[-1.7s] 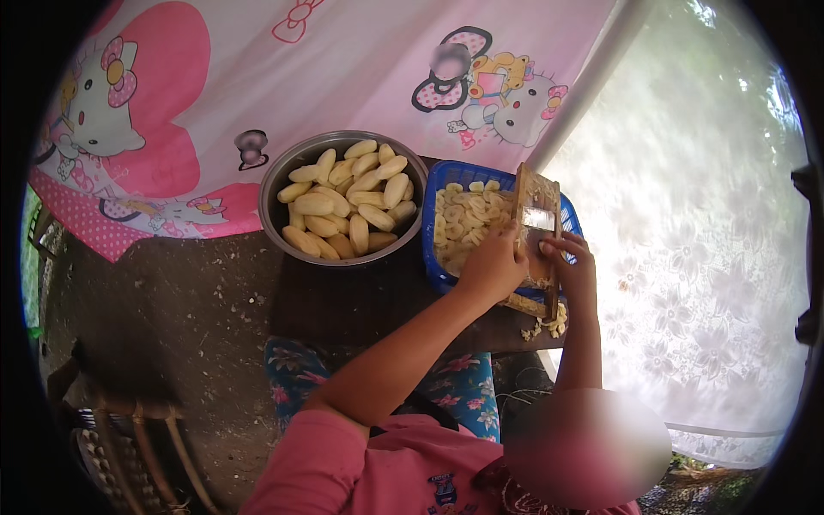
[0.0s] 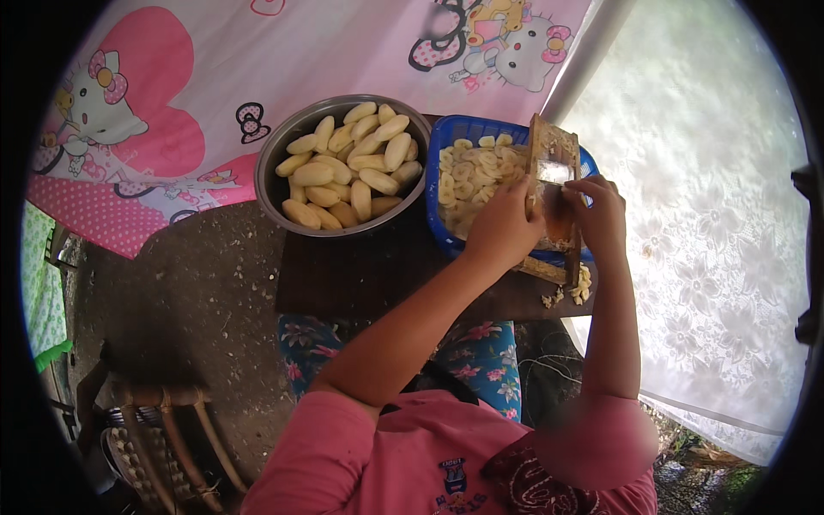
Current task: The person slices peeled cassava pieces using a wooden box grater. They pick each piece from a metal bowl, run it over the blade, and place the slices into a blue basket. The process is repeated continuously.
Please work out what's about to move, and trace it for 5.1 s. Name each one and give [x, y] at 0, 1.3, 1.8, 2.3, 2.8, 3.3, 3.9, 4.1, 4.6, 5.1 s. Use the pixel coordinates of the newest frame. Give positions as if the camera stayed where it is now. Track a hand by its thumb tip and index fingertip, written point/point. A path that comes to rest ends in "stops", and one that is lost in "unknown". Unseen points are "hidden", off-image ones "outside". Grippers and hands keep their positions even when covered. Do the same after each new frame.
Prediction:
wooden slicer with metal blade: [552, 193] [550, 196] [550, 196] [550, 196] [550, 196] [550, 197] [541, 188] [535, 188] stops
small peeled cassava stub: [568, 193] [589, 236] [574, 277] hidden hidden hidden hidden hidden hidden hidden
peeled cassava piece: [397, 151] [397, 151] [397, 151] [397, 151] [398, 138] [598, 171] [562, 140] [560, 200] [562, 212] [560, 205]
left hand: [534, 211]/[518, 177] [525, 186]/[519, 181] [514, 302]/[518, 295] [463, 269]/[467, 249] [396, 139]/[382, 128] [546, 186]/[522, 152] [515, 206]/[504, 169] stops
right hand: [567, 193]/[568, 187] [586, 245]/[589, 233] [571, 282]/[575, 278] [618, 253]/[616, 243] [491, 147]/[479, 125] [577, 165]/[595, 139] [555, 150]/[575, 117] [550, 207]/[564, 166] [553, 217]/[569, 182] [549, 213]/[568, 174]

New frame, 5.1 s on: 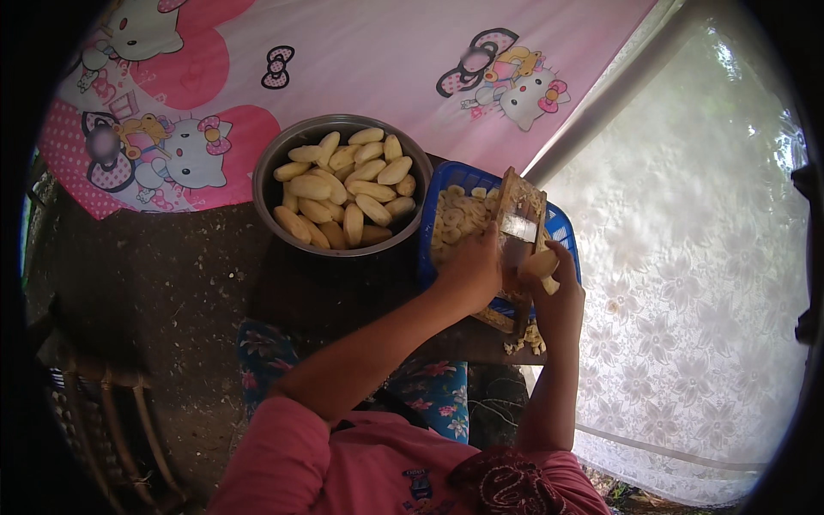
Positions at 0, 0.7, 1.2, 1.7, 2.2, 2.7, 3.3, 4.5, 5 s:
peeled cassava piece: [538, 265] [534, 225] [535, 230] [533, 250] [530, 252] [529, 261] [530, 204] [524, 238] [521, 245]
right hand: [527, 272]/[551, 239] [523, 232]/[543, 205] [529, 241]/[548, 214] [527, 260]/[543, 231] [522, 265]/[542, 233] [520, 269]/[541, 235] [521, 213]/[543, 187] [517, 247]/[535, 216] [513, 255]/[531, 224]

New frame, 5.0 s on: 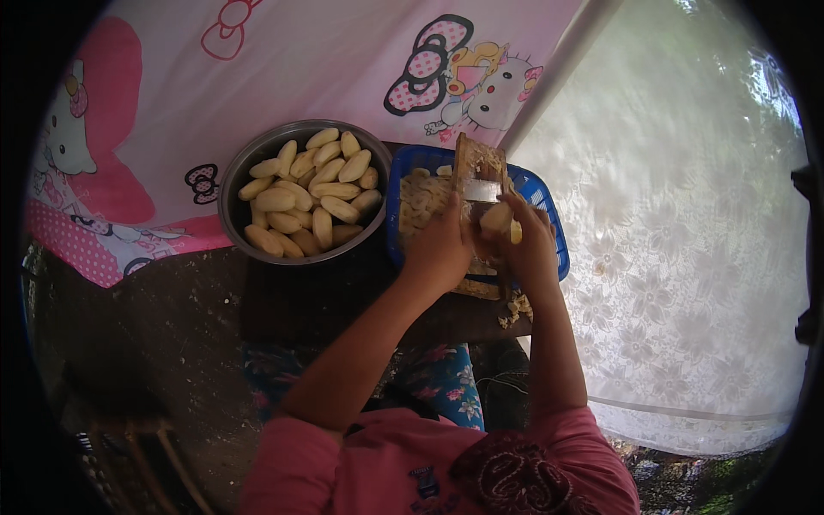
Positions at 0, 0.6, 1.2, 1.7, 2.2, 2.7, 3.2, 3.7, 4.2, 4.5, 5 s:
peeled cassava piece: [496, 219] [502, 227] [497, 181] [498, 179] [498, 187] [499, 186] [497, 185] [497, 180] [497, 180] [496, 223] [496, 226]
right hand: [489, 231]/[502, 196] [492, 238]/[507, 198] [490, 196]/[506, 163] [492, 190]/[507, 160] [492, 196]/[506, 167] [495, 195]/[508, 167] [493, 192]/[506, 165] [492, 191]/[505, 166] [491, 190]/[502, 167] [491, 231]/[501, 200] [489, 234]/[499, 203]

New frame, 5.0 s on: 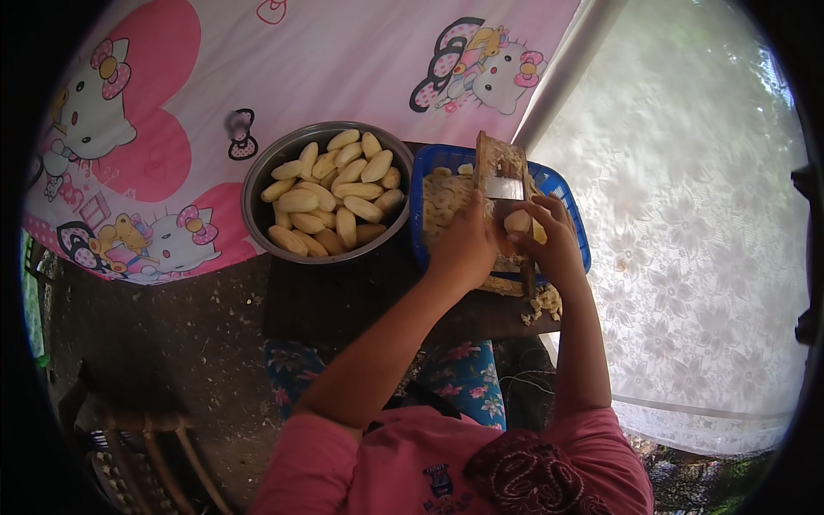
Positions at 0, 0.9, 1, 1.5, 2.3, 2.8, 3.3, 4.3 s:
peeled cassava piece: [518, 223] [518, 199] [519, 223] [519, 219] [516, 182] [518, 188] [517, 194] [511, 181]
right hand: [511, 231]/[520, 200] [511, 211]/[521, 184] [514, 231]/[521, 200] [515, 225]/[525, 199] [511, 185]/[517, 166] [514, 195]/[521, 174] [510, 200]/[518, 180] [504, 181]/[509, 160]

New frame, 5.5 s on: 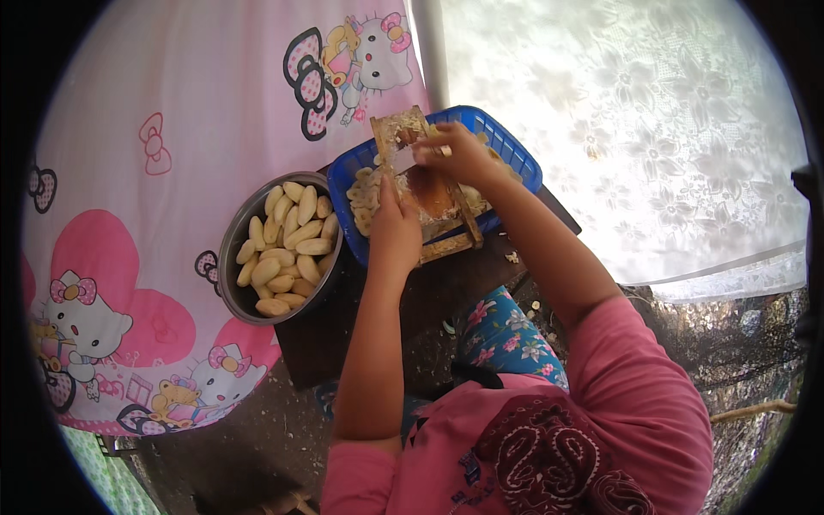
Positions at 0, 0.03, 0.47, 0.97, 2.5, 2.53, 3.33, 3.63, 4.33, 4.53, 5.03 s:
wooden slicer with metal blade: [424, 180] [424, 179] [410, 171] [333, 152] [457, 161] [458, 161] [457, 158] [457, 159] [456, 158] [455, 155] [446, 172]
peeled cassava piece: [424, 152] [428, 163] [409, 131] [336, 110] [482, 152] [486, 156] [467, 126] [473, 133] [490, 140] [475, 119] [483, 114]
left hand: [405, 200]/[384, 176] [405, 201]/[384, 176] [383, 191]/[367, 166] [305, 176]/[302, 158] [447, 181]/[424, 164] [448, 180]/[424, 163] [450, 178]/[425, 158] [449, 176]/[425, 156] [455, 173]/[429, 155] [451, 172]/[429, 158] [270, 243]/[272, 224]
right hand: [417, 161]/[418, 146] [418, 165]/[420, 150] [414, 112]/[412, 101] [404, 148]/[397, 144] [470, 157]/[472, 143] [473, 158]/[475, 145] [457, 126]/[462, 121] [466, 141]/[468, 132] [478, 144]/[482, 138] [462, 119]/[466, 117] [481, 123]/[475, 115]

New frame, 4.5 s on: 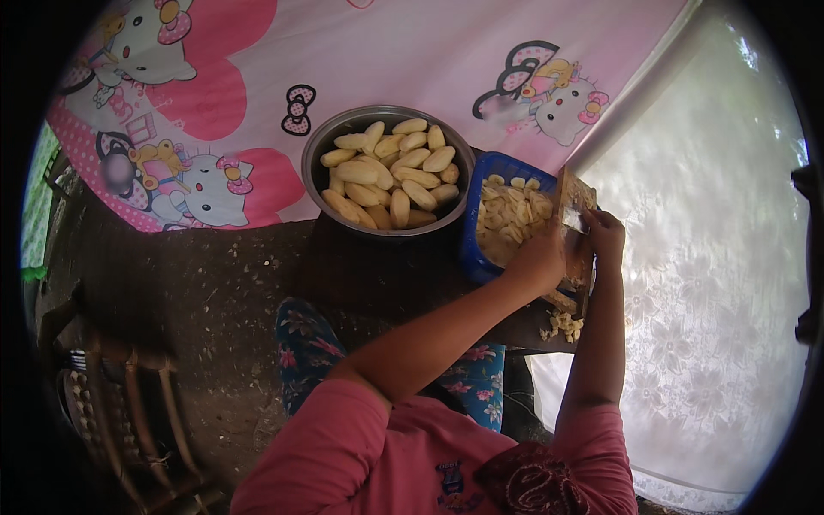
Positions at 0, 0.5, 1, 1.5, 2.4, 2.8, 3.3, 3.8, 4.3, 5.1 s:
peeled cassava piece: [585, 219] [606, 225] [583, 309] hidden hidden hidden hidden hidden hidden hidden
peeled cassava piece: [357, 171] [362, 170] [367, 170] [580, 217] [601, 202] [597, 217] [597, 213] [595, 210] [593, 207] [586, 251]
left hand: [561, 245]/[552, 220] [381, 157]/[394, 145] [345, 169]/[359, 151] [559, 184]/[558, 195] [544, 252]/[537, 217] [547, 249]/[537, 212] [546, 251]/[535, 217] [545, 244]/[536, 208] stops
right hand: [585, 214]/[586, 214] [606, 234]/[606, 225] [589, 312]/[588, 305] [574, 252]/[603, 214] [586, 208]/[608, 186] [585, 224]/[606, 200] [586, 222]/[605, 200] [583, 222]/[603, 200] [583, 219]/[602, 198] [577, 254]/[602, 223]

